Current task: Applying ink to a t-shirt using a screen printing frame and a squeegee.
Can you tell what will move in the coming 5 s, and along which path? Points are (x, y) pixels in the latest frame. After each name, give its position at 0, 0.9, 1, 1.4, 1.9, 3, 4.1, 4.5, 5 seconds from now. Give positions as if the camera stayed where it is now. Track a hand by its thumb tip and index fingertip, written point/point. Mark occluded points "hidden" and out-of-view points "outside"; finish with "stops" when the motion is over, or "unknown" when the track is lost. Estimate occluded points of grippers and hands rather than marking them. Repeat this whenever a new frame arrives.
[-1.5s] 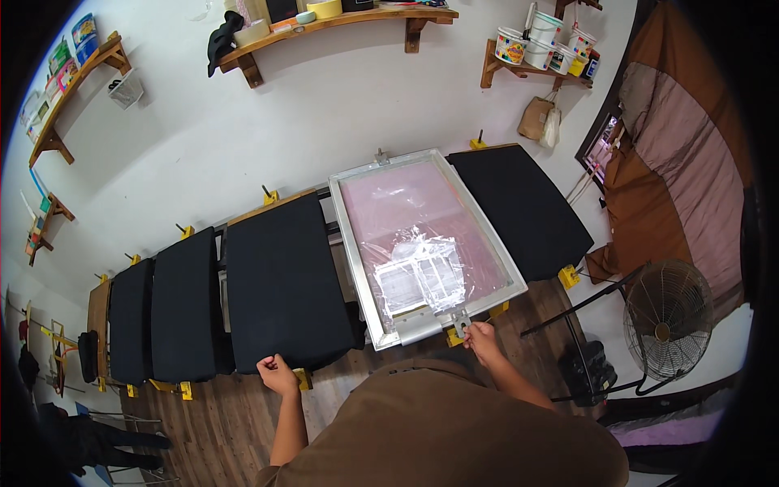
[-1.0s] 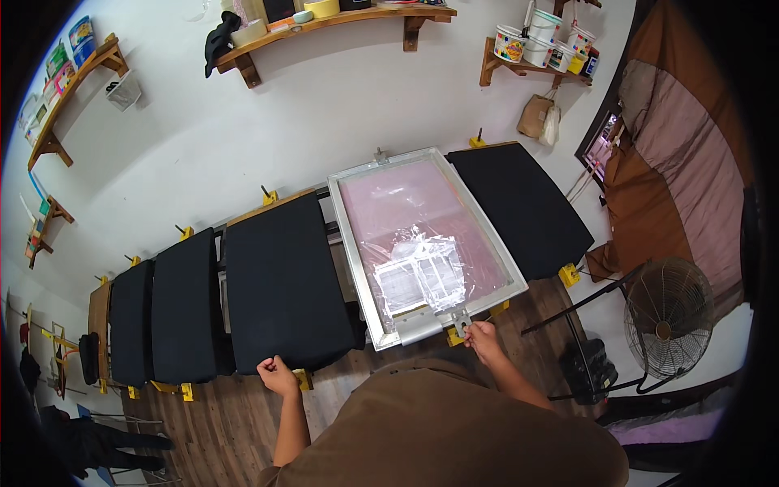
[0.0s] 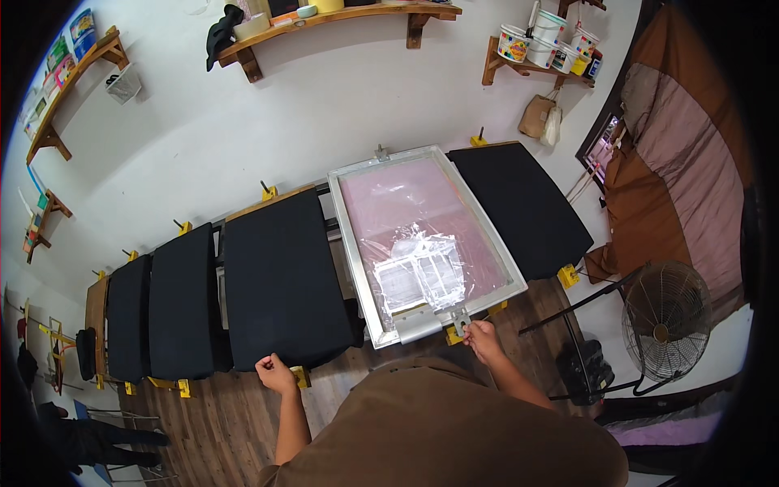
metal-handled squeegee: (417, 326) (417, 326) (417, 326) (417, 326) (417, 326) (417, 326) (409, 322) (408, 319) (398, 275)
left hand: (271, 354)/(270, 359) (274, 353)/(273, 357) (273, 354)/(272, 358) (272, 354)/(271, 359) (275, 353)/(273, 358) (272, 353)/(270, 358) (406, 337)/(403, 319) (400, 325)/(399, 317) (397, 284)/(390, 277)
right hand: (465, 325)/(466, 331) (463, 326)/(466, 332) (463, 326)/(466, 332) (464, 327)/(466, 334) (464, 326)/(465, 333) (466, 326)/(467, 334) (422, 331)/(415, 318) (417, 317)/(412, 313) (409, 283)/(406, 273)

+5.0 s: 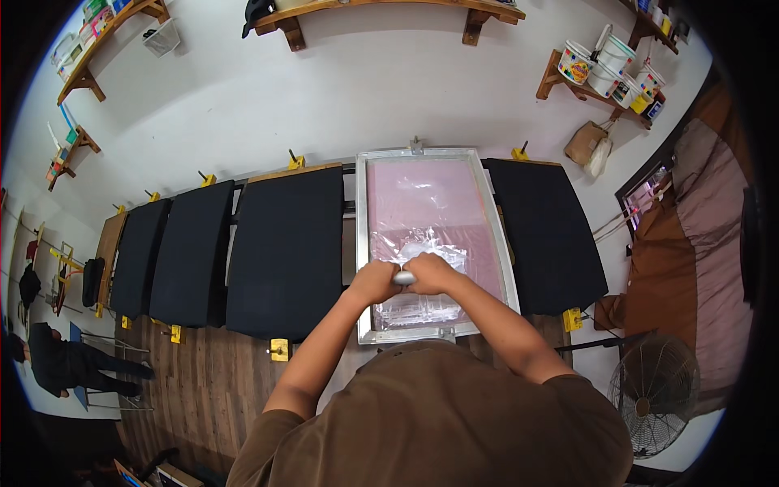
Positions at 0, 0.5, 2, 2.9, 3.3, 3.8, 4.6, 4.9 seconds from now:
metal-handled squeegee: (403, 278) (398, 260) (397, 271) (404, 309) (396, 260) (397, 258) (400, 275) (406, 310)
left hand: (400, 288)/(394, 278) (393, 267)/(392, 253) (390, 277)/(390, 271) (393, 315)/(393, 309) (388, 268)/(389, 262) (390, 268)/(391, 260) (394, 281)/(390, 277) (395, 312)/(394, 310)
right hand: (412, 289)/(412, 278) (409, 270)/(410, 261) (408, 278)/(407, 271) (413, 315)/(411, 307) (406, 268)/(407, 260) (407, 267)/(409, 259) (410, 280)/(408, 272) (415, 311)/(412, 304)

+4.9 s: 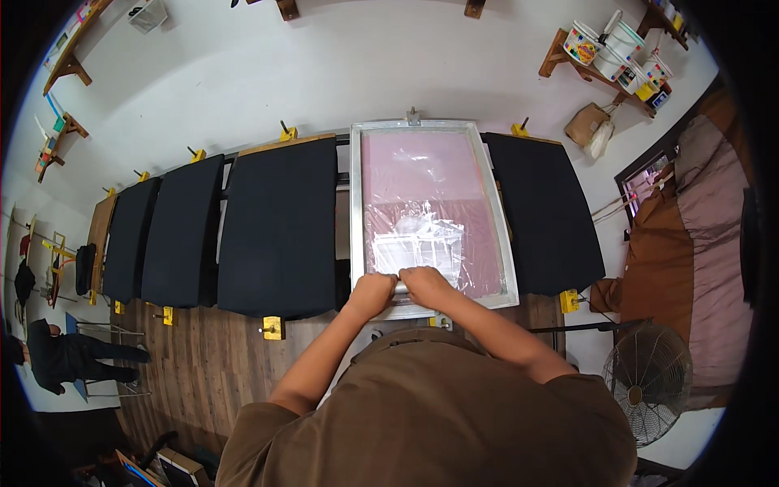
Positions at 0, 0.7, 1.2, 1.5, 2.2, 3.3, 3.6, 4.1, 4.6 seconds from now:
metal-handled squeegee: (400, 286) (393, 240) (395, 267) (397, 283) (391, 245) (390, 236) (393, 259) (395, 294) (391, 241)
left hand: (389, 288)/(388, 287) (387, 249)/(385, 241) (383, 269)/(385, 264) (386, 286)/(389, 276) (386, 256)/(384, 246) (387, 246)/(385, 238) (386, 266)/(384, 261) (388, 301)/(385, 295) (387, 252)/(385, 243)
right hand: (409, 288)/(407, 280) (403, 247)/(401, 238) (405, 271)/(401, 260) (407, 289)/(401, 276) (403, 252)/(402, 244) (401, 244)/(399, 236) (403, 266)/(403, 256) (407, 299)/(404, 288) (404, 249)/(402, 239)

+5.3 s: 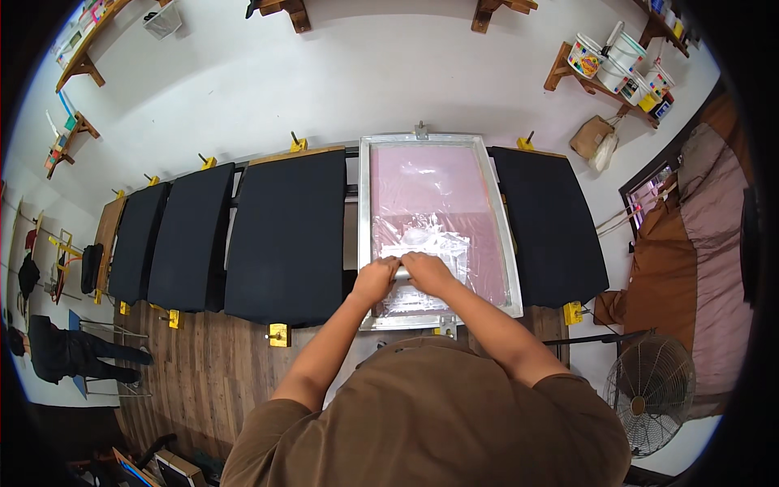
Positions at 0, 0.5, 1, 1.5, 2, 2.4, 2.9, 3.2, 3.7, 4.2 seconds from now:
metal-handled squeegee: (402, 272) (405, 308) (402, 255) (400, 248) (400, 241) (399, 242) (398, 245) (400, 259) (408, 294) (408, 314)
left hand: (392, 277)/(397, 268) (393, 312)/(400, 295) (395, 267)/(393, 258) (394, 258)/(393, 250) (391, 250)/(391, 243) (391, 250)/(391, 245) (392, 253)/(391, 246) (391, 265)/(394, 257) (396, 295)/(400, 287) (397, 313)/(402, 306)
right hand: (412, 277)/(407, 264) (415, 310)/(410, 298) (414, 264)/(411, 254) (411, 256)/(408, 246) (410, 249)/(407, 240) (410, 250)/(408, 241) (409, 253)/(407, 244) (409, 266)/(407, 253) (418, 297)/(413, 286) (418, 316)/(414, 306)

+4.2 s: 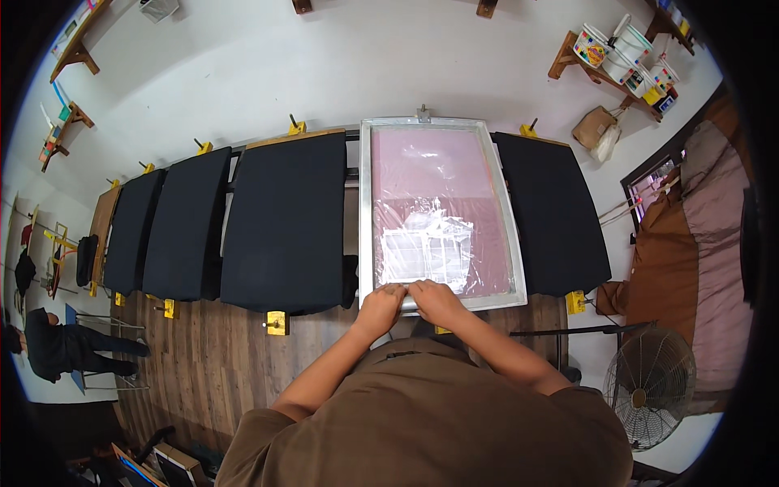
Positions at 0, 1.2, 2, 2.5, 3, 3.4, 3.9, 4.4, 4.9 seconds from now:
metal-handled squeegee: (409, 301) (402, 254) (404, 273) (399, 230) (401, 233) (400, 260) (403, 292) (403, 250) (404, 251)
left hand: (398, 300)/(403, 292) (391, 260)/(399, 245) (395, 279)/(395, 272) (393, 239)/(391, 231) (394, 242)/(393, 234) (389, 266)/(393, 259) (390, 294)/(398, 283) (395, 258)/(394, 252) (392, 254)/(397, 246)
right hand: (420, 303)/(415, 293) (413, 262)/(408, 248) (415, 280)/(415, 270) (411, 237)/(407, 227) (411, 240)/(409, 229) (411, 267)/(409, 255) (415, 298)/(412, 284) (415, 258)/(411, 248) (415, 256)/(412, 245)

